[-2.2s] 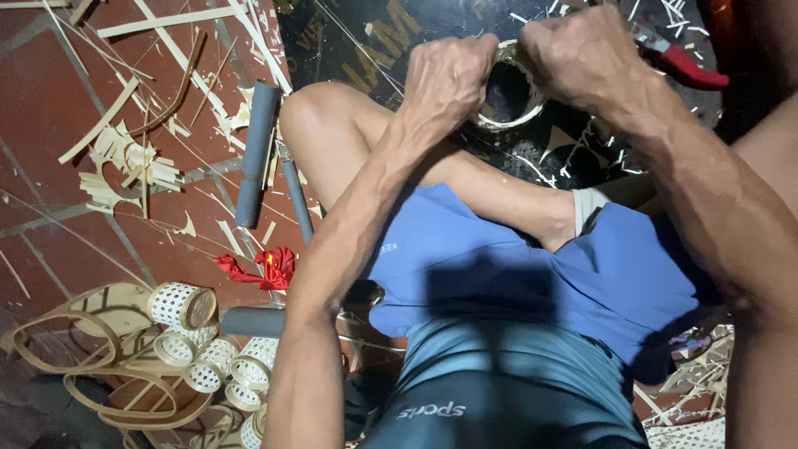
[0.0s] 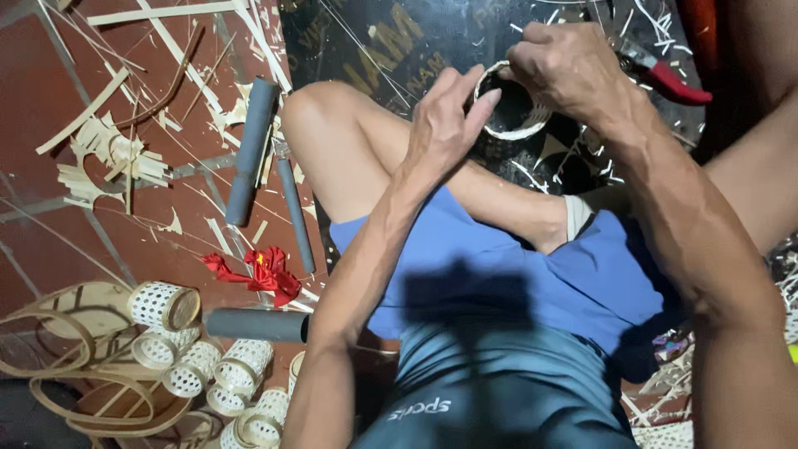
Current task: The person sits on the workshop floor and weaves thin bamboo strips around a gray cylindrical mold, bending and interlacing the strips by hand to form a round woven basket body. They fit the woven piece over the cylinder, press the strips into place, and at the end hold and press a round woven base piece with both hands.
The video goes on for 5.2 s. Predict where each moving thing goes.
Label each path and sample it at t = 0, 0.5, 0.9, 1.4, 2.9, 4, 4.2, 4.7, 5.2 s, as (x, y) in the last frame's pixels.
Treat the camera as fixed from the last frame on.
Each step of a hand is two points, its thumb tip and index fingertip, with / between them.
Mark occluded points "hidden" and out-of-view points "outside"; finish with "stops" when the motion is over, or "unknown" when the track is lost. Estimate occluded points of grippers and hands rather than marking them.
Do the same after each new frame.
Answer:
woven bamboo basket body: (512, 100) (518, 100) (522, 112) (534, 114) (539, 117) (528, 125) (526, 124) (521, 117) (527, 113)
round woven bamboo base: hidden hidden hidden (611, 26) (539, 119) (526, 129) (524, 127) (521, 119) (526, 115)
left hand: (490, 98)/(482, 69) (486, 91)/(485, 68) (484, 104)/(488, 87) (492, 112)/(495, 93) (498, 119)/(505, 94) (517, 149)/(495, 94) (509, 149)/(492, 92) (502, 126)/(485, 82) (510, 136)/(495, 81)
right hand: (502, 76)/(526, 72) (511, 61)/(527, 45) unknown

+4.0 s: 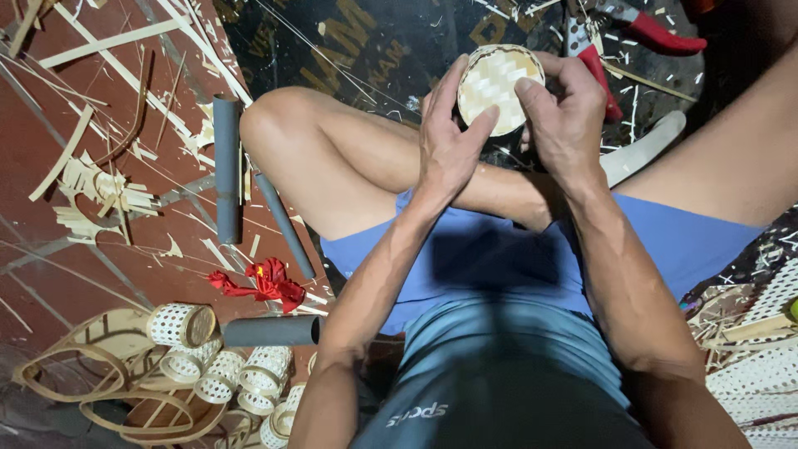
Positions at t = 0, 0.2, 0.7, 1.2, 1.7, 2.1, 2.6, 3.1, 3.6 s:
woven bamboo basket body: (501, 87) (498, 87) (492, 80) (499, 75) (507, 71) (506, 70) (482, 90) (493, 96) (496, 96)
round woven bamboo base: (500, 92) (497, 90) (492, 83) (498, 77) (507, 74) (506, 73) (485, 95) (493, 99) (495, 100)
left hand: (493, 115)/(461, 59) (486, 116)/(458, 57) (473, 94)/(448, 46) (483, 103)/(458, 44) (495, 107)/(467, 39) (494, 99)/(466, 35) (480, 95)/(441, 49) (500, 69)/(478, 47) (499, 66)/(488, 46)
right hand: (524, 84)/(528, 67) (518, 79)/(525, 65) (513, 92)/(524, 55) (512, 91)/(540, 50) (506, 86)/(519, 34) (513, 77)/(519, 32) (517, 72)/(515, 49) (515, 70)/(509, 51) (514, 67)/(507, 52)

